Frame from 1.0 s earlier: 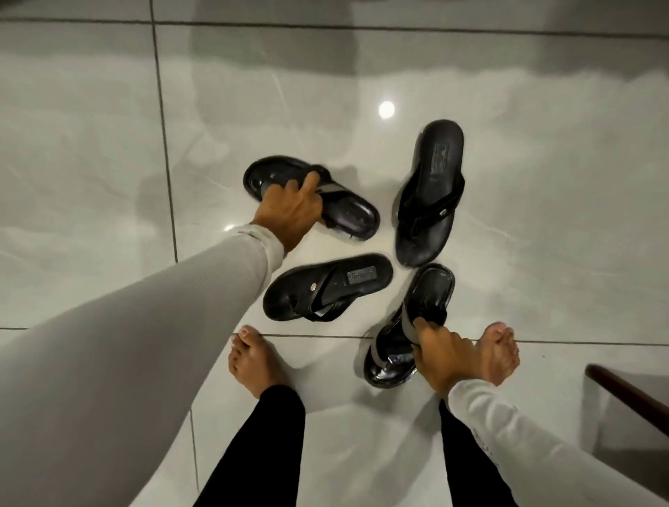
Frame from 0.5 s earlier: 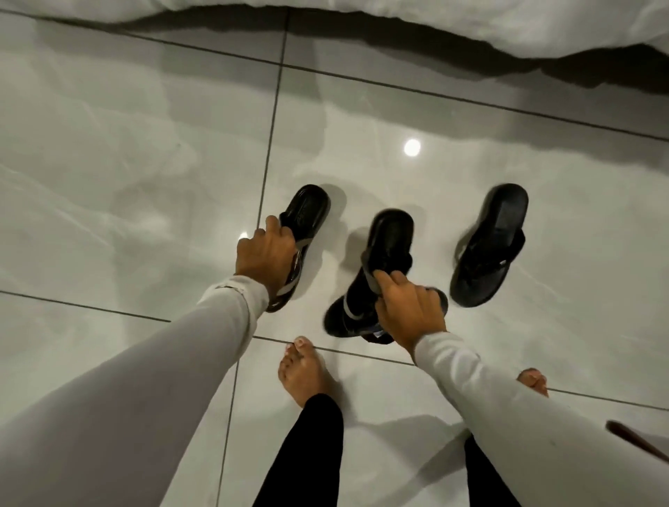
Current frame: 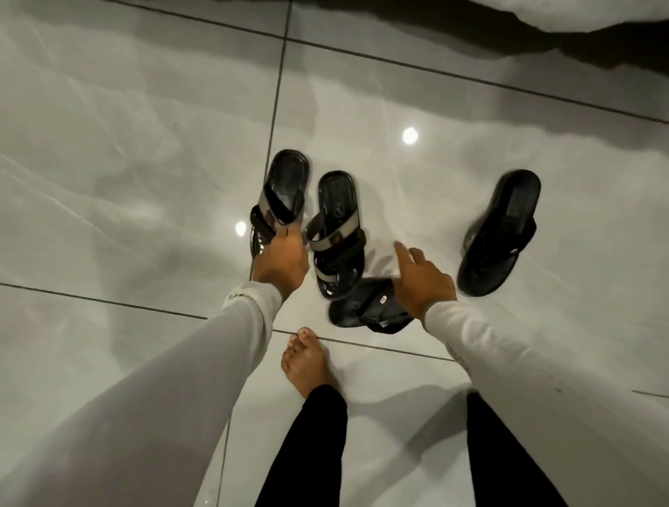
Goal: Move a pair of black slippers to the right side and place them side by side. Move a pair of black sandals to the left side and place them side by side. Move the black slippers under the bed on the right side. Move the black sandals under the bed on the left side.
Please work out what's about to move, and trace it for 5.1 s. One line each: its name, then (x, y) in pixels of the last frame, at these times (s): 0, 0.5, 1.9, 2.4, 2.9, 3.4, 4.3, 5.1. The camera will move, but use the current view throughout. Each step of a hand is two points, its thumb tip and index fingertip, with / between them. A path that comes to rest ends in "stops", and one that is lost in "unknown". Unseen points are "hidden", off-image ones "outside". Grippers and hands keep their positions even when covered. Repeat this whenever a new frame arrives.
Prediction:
black flip-flop slipper: (385, 304) (390, 303) (456, 241) (443, 241) (472, 236) (562, 199) (595, 199) (595, 199)
black flip-flop slipper: (501, 233) (503, 236) (517, 261) (512, 254) (529, 232) (621, 207) (652, 202) (652, 202)
left hand: (305, 245)/(301, 232) (406, 314)/(393, 283) (490, 283)/(482, 228) (462, 266)/(463, 240) (487, 268)/(493, 225) (577, 237)/(605, 183) (549, 270)/(527, 202) (287, 242)/(283, 216)
right hand: (401, 279)/(400, 241) (505, 284)/(499, 257) (522, 307)/(541, 255) (512, 293)/(517, 277) (535, 274)/(544, 229) (620, 245)/(646, 194) (588, 258)/(622, 196) (349, 253)/(336, 229)

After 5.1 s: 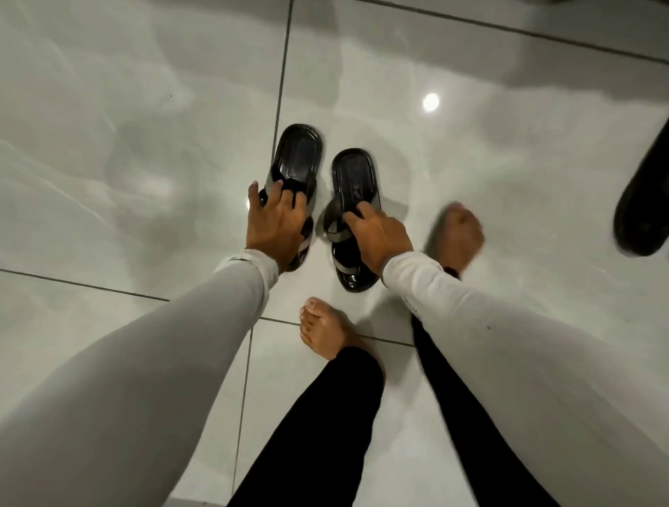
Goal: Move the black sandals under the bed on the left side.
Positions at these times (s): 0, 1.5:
black sandal with grey straps: (292, 197) (359, 77)
black sandal with grey straps: (354, 220) (420, 83)
left hand: (298, 232)/(293, 202) (399, 165)/(371, 79)
right hand: (367, 244)/(352, 217) (425, 144)/(464, 69)

